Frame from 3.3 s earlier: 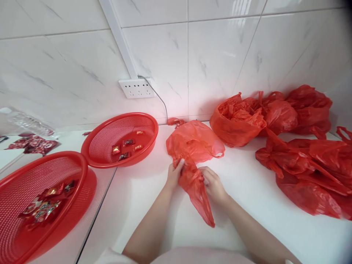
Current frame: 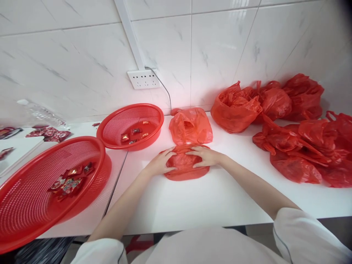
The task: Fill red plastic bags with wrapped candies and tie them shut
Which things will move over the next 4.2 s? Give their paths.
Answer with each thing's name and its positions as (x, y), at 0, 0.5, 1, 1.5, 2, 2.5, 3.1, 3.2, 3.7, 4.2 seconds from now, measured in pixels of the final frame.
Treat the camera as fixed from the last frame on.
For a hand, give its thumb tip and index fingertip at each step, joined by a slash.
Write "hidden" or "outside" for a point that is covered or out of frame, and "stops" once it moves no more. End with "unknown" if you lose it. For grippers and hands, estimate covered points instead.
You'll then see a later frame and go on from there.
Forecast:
red plastic bag: (186, 164) (194, 163) stops
small red plastic basket: (131, 126) (131, 126) (138, 121) (157, 100) (177, 107) (169, 108) (169, 112) (169, 114) (172, 117) (174, 117)
orange wrapped candy: hidden hidden hidden (184, 138) (186, 153) (187, 153) (189, 153) (189, 153) (194, 153) hidden
orange wrapped candy: hidden hidden hidden (177, 139) (183, 143) (183, 142) (181, 142) stops
left hand: (177, 168)/(178, 156) (145, 139)/(151, 143) (147, 147)/(148, 143) (163, 149)/(158, 140) (171, 151)/(168, 144) (169, 150)/(165, 142) (169, 150)/(165, 142) stops
right hand: (194, 165)/(187, 154) (187, 142)/(183, 144) (186, 159)/(181, 159) (189, 160)/(184, 154) (193, 155)/(189, 152) (189, 162)/(188, 159) (191, 155)/(192, 152) (191, 155)/(192, 151) (196, 150)/(195, 151) (193, 152)/(195, 152)

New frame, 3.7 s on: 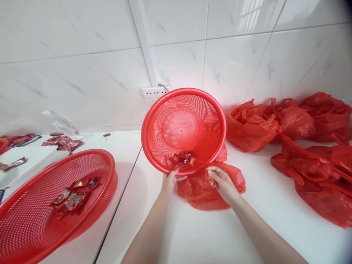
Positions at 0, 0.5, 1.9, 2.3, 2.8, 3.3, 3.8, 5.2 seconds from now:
small red plastic basket: (183, 131) (184, 132) (187, 129) (173, 127) (175, 126) stops
orange wrapped candy: (192, 161) (191, 161) (205, 168) (217, 168) hidden hidden hidden hidden
right hand: (210, 171)/(208, 171) (207, 174)/(208, 173) (209, 174)/(204, 164) (213, 171)/(211, 165) (215, 173)/(214, 165) (215, 170)/(216, 162) (213, 172)/(211, 167) (210, 176)/(209, 171)

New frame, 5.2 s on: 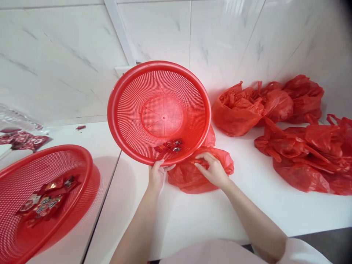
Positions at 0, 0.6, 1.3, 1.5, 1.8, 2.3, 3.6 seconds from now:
small red plastic basket: (159, 114) (177, 117) (164, 118) (164, 117) (177, 113) (172, 112) (157, 113)
dark red and silver wrapped candy: hidden hidden (171, 148) (174, 148) (178, 150) (190, 156) (196, 173)
right hand: (198, 165)/(197, 159) (161, 158)/(159, 148) (177, 151)/(174, 151) (190, 155)/(184, 152) (177, 153)/(175, 151) (182, 144)/(188, 152) (195, 162)/(194, 166)

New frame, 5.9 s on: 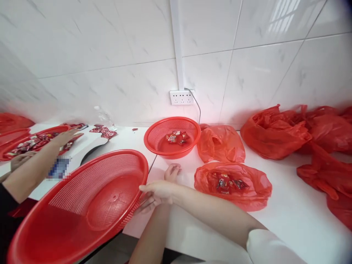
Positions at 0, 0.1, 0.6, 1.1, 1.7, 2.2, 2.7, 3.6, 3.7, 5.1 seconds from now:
red plastic bag: (232, 186) (232, 186) (232, 186) (232, 182) (212, 183) (211, 176) (205, 170) (212, 160) (212, 160) (215, 177)
large red plastic basket: (84, 207) (92, 196) (104, 162) stops
left hand: (181, 166)/(181, 167) (181, 166)/(181, 167) (194, 172)/(192, 167) (195, 159)/(196, 163) (223, 161)/(228, 154) (219, 149)/(220, 161) (204, 140)/(211, 140) (218, 155)/(219, 157) (218, 156)/(221, 155) (203, 158)/(200, 157)
right hand: (137, 189)/(136, 198) (134, 186)/(133, 192) (189, 194)/(182, 193) (269, 175)/(261, 167) (227, 158)/(215, 156) (224, 156)/(218, 146) (234, 165)/(235, 161) (219, 157)/(214, 156) (221, 149)/(218, 156) (214, 184)/(213, 174)

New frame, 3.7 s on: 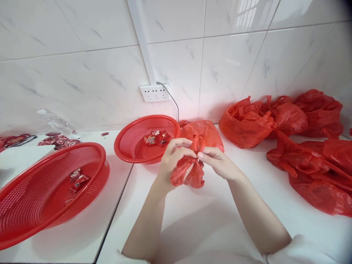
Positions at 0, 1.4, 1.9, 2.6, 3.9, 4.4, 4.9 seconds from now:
red plastic bag: (189, 169) (197, 179) (247, 173) (330, 164) hidden hidden hidden
bunch of empty red plastic bags: (203, 133) (203, 133) (203, 133) (203, 133) (214, 144) (207, 151) (209, 138)
red plastic bag: hidden hidden hidden hidden (189, 145) (191, 150) (175, 175)
left hand: (196, 162)/(199, 161) (182, 164)/(179, 161) (187, 164)/(183, 161) (187, 165)/(183, 161) (196, 161)/(189, 145) (185, 145)/(193, 144) (171, 140)/(172, 134)
right hand: (198, 155)/(196, 162) (198, 186)/(196, 176) unknown

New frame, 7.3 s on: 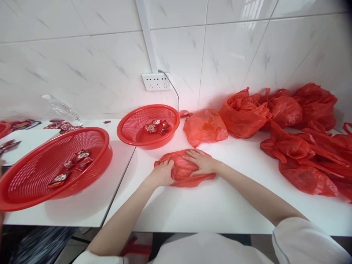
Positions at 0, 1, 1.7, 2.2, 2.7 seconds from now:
small red plastic basket: (149, 126) (155, 114) (169, 111) (172, 113) (169, 111)
red plastic bag: (185, 168) (186, 159) stops
dark wrapped candy: (164, 131) (173, 130) (185, 145) (188, 153) (188, 153)
orange wrapped candy: hidden hidden hidden (180, 143) (187, 146)
left hand: (176, 180)/(175, 166) (161, 146)/(164, 144) (170, 149)/(172, 145) stops
right hand: (190, 176)/(184, 157) (189, 141)/(183, 137) (184, 151)/(178, 141) (183, 145)/(179, 138) (186, 148)/(178, 140)

